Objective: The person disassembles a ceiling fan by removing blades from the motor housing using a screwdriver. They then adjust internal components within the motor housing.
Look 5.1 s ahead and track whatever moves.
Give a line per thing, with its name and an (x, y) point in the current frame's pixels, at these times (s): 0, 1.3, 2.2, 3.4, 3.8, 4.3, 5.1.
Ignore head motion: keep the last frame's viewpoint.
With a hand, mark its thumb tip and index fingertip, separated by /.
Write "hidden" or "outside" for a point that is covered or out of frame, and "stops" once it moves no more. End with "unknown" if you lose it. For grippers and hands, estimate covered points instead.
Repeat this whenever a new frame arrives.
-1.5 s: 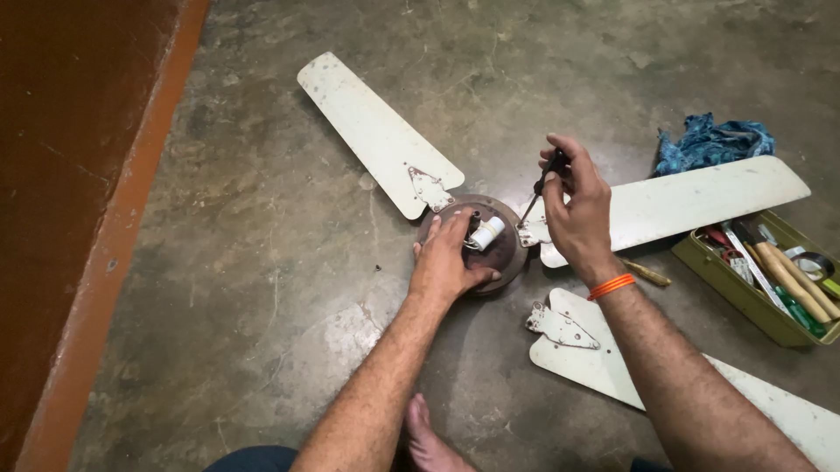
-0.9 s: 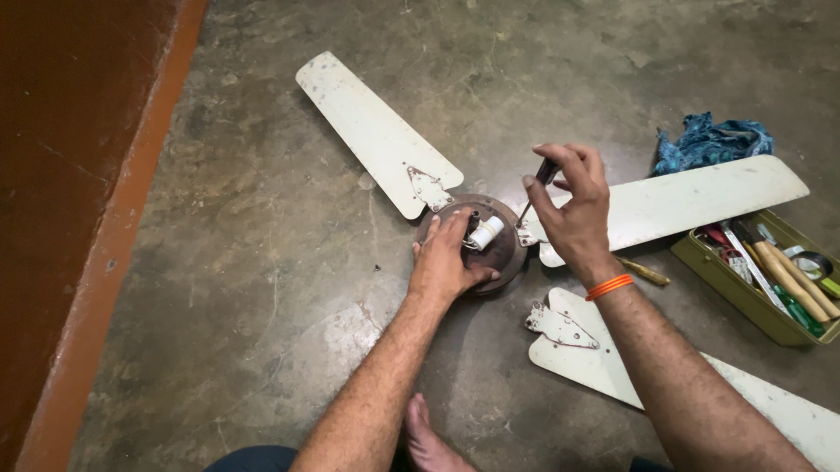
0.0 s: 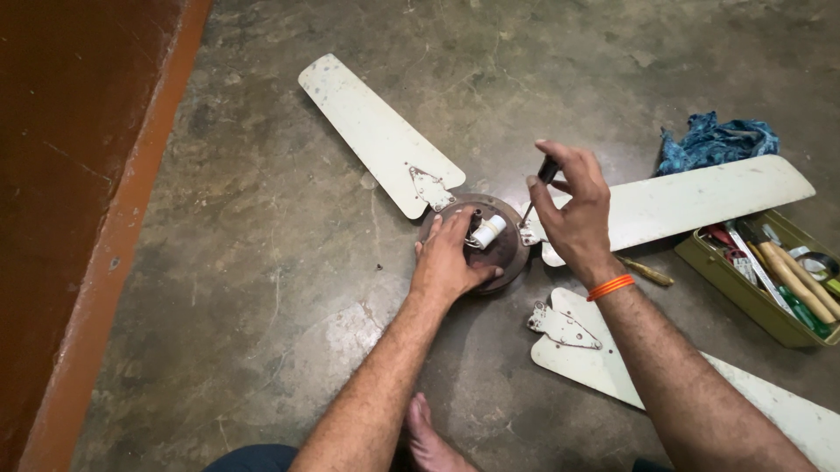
black-handled screwdriver: (541, 184) (540, 180) (541, 181) (536, 226) (537, 217) (544, 202) (567, 203)
small dark screw: hidden hidden hidden hidden hidden (506, 197) (400, 243)
left hand: (497, 277)/(469, 207) (470, 222)/(482, 203) (465, 227)/(484, 203) (469, 228)/(485, 203) (469, 228)/(484, 204) (489, 215)/(486, 190) (401, 210)/(397, 205)
right hand: (532, 181)/(539, 144) (543, 180)/(549, 136) (543, 176)/(548, 129) (519, 226)/(522, 216) (528, 215)/(524, 204) (514, 197)/(508, 195) (536, 194)/(534, 191)

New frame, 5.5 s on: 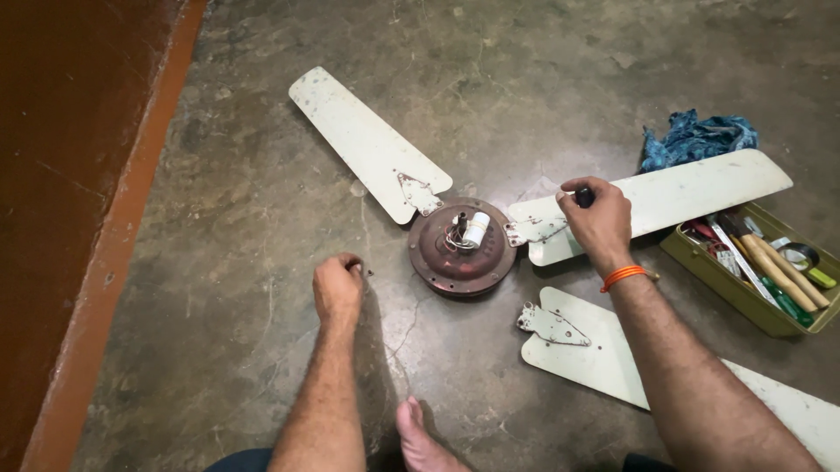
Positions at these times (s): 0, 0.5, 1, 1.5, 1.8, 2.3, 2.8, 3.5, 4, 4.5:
black-handled screwdriver: (587, 201) (599, 216) (635, 241) (597, 278) (622, 228) (601, 226) (605, 217) (584, 227) (654, 215) (728, 249)
white fan blade: (655, 202) (655, 202) (656, 205) (654, 203) (670, 95) (616, 98) (631, 96) (563, 85) (672, 111) (678, 186)
round brown fan motor housing: (462, 246) (462, 246) (462, 246) (465, 251) (469, 251) (484, 249) stops
left hand: (355, 266)/(356, 259) (350, 262)/(352, 244) (417, 227)/(417, 209) (439, 239)/(446, 224) (450, 208)/(446, 199) (518, 231)/(523, 226) (502, 226)/(505, 219) (508, 222)/(517, 220) (505, 257)/(511, 256) (475, 209)/(480, 213)
right hand: (561, 195)/(567, 189) (578, 211)/(583, 204) (606, 226)/(660, 221) (603, 232)/(611, 230) (628, 165)/(638, 161) (597, 162)/(597, 162) (611, 149)/(612, 147) (562, 168)/(562, 147) (660, 142)/(659, 140) (805, 167)/outside

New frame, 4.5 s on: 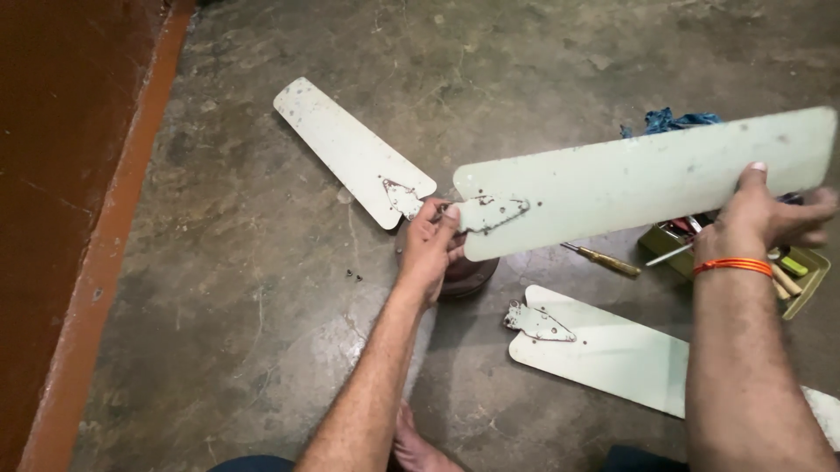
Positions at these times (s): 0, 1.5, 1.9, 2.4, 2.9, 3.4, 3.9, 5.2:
black-handled screwdriver: (702, 241) (612, 260) (614, 245) (597, 252) (602, 249) (615, 244) (532, 232) (539, 265)
white fan blade: (646, 181) (697, 340) (700, 330) (687, 329) (683, 325) (689, 336) (682, 340) (682, 340)
white fan blade: (669, 371) (669, 371) (651, 372) (642, 371) (640, 396) (638, 387) (600, 372) (599, 381)
left hand: (455, 207)/(461, 211) (495, 247)/(494, 260) (528, 321)/(507, 307) (515, 322)/(513, 312) (512, 326)/(512, 316) (515, 327)/(512, 318) (513, 308)/(502, 296) (487, 244)/(492, 237)
right hand: (772, 160)/(834, 170) (583, 277)/(593, 266) (589, 255)/(598, 242) (572, 262)/(579, 246) (576, 258)/(584, 241) (591, 266)/(603, 250) (507, 231)/(510, 228) (495, 243)/(486, 228)

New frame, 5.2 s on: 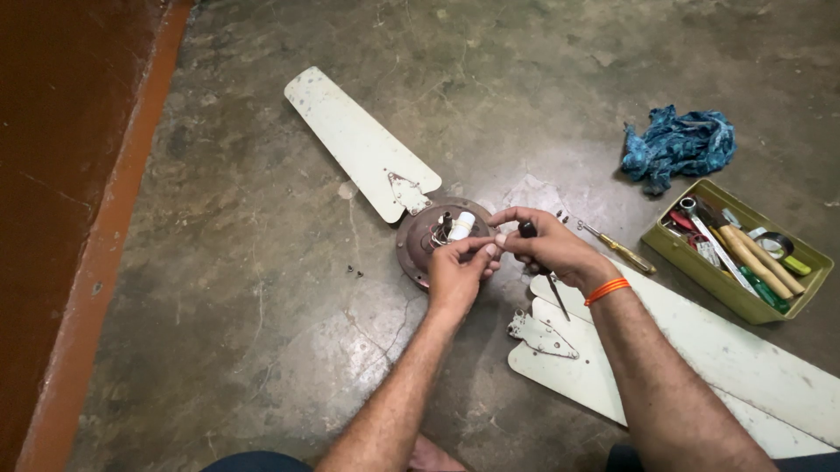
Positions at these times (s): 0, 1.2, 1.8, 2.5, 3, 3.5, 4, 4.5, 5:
black-handled screwdriver: (545, 266) (533, 219) (537, 256) (551, 261) stops
left hand: (492, 246)/(497, 238) (477, 236)/(480, 251) (482, 232)/(485, 225) (349, 250)/(349, 248) (339, 266)/(336, 264) (332, 265)/(327, 265) (324, 266)/(323, 259) stops
right hand: (500, 244)/(491, 230) (508, 216)/(507, 211) (489, 223)/(488, 228) (504, 213)/(502, 218) stops

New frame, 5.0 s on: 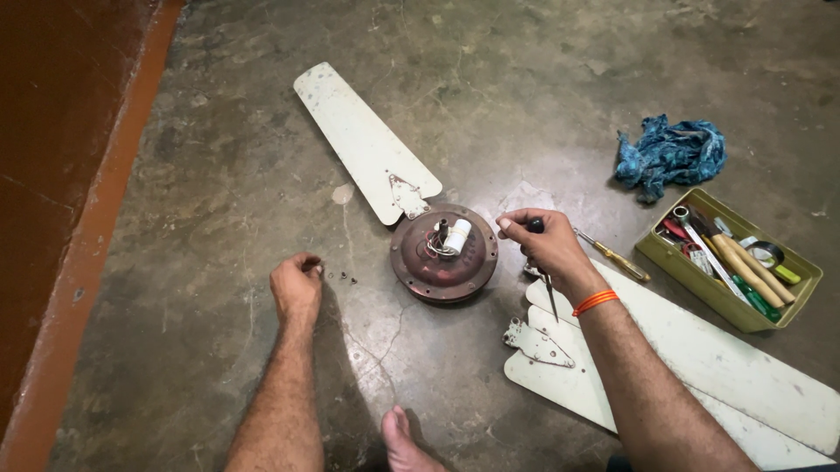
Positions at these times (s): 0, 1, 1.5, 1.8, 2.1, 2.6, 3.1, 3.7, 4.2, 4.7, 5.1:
black-handled screwdriver: (545, 269) (542, 269) (543, 271) (542, 273) (544, 277) (521, 244) (511, 250) (504, 247) (493, 243) (497, 245) (500, 252)
round brown fan motor housing: (444, 253) (444, 253) (444, 253) (444, 253) (444, 253) (451, 256) (461, 265) (467, 263) stops
white fan blade: (366, 142) (366, 142) (366, 142) (366, 142) (366, 142) (366, 142) (366, 142) (376, 138) (375, 142) (395, 137) (390, 143)
left hand: (317, 267)/(315, 258) (322, 271)/(317, 264) (328, 272)/(318, 265) (330, 273)/(318, 264) (332, 272)/(322, 263) (400, 249)/(390, 233) (464, 339)/(455, 331) (452, 271)/(413, 238) (457, 283)/(415, 245) (450, 280)/(419, 241) (441, 268)/(431, 227)
right hand: (502, 223)/(500, 225) (500, 228)/(498, 229) (500, 228)/(499, 230) (501, 230)/(498, 232) (502, 234)/(499, 235) (495, 248)/(493, 233) (491, 262)/(500, 230) (486, 258)/(497, 223) (482, 256)/(490, 225) (482, 261)/(500, 231) (486, 265)/(495, 228)

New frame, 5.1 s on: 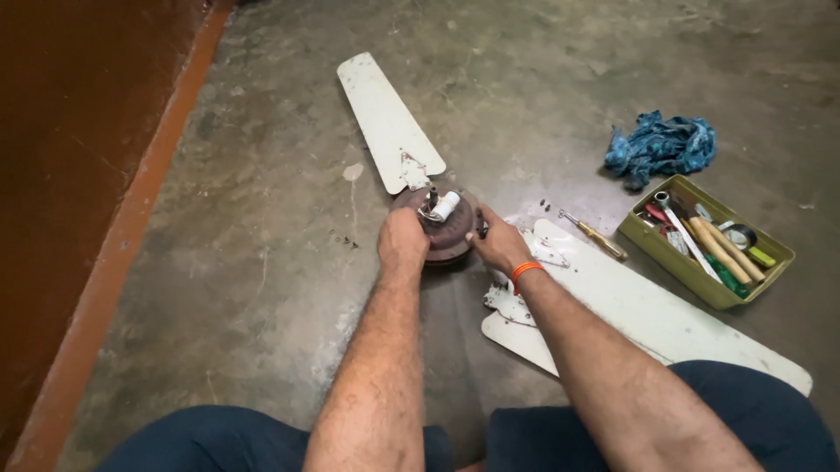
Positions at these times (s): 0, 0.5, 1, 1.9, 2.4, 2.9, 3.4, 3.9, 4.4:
black-handled screwdriver: (482, 228) (485, 230) (484, 226) (483, 227) (485, 226) (484, 215) (487, 207) (494, 209) (494, 207)
white fan blade: (388, 123) (382, 127) (376, 123) (378, 125) (370, 116) (370, 116) (370, 116) (366, 115) (379, 109)
left hand: (424, 236)/(418, 199) (406, 214)/(410, 207) (407, 203)/(409, 204) (427, 199)/(417, 206) (426, 202)/(419, 203) (425, 189)/(412, 195) (415, 170)/(414, 186) (402, 173)/(403, 191) (404, 177)/(405, 191)
right hand: (468, 238)/(480, 207) (470, 240)/(487, 203) (469, 237)/(482, 206) (468, 239)/(482, 206) (469, 236)/(481, 204) (466, 227)/(478, 194) (467, 206)/(476, 193) stops

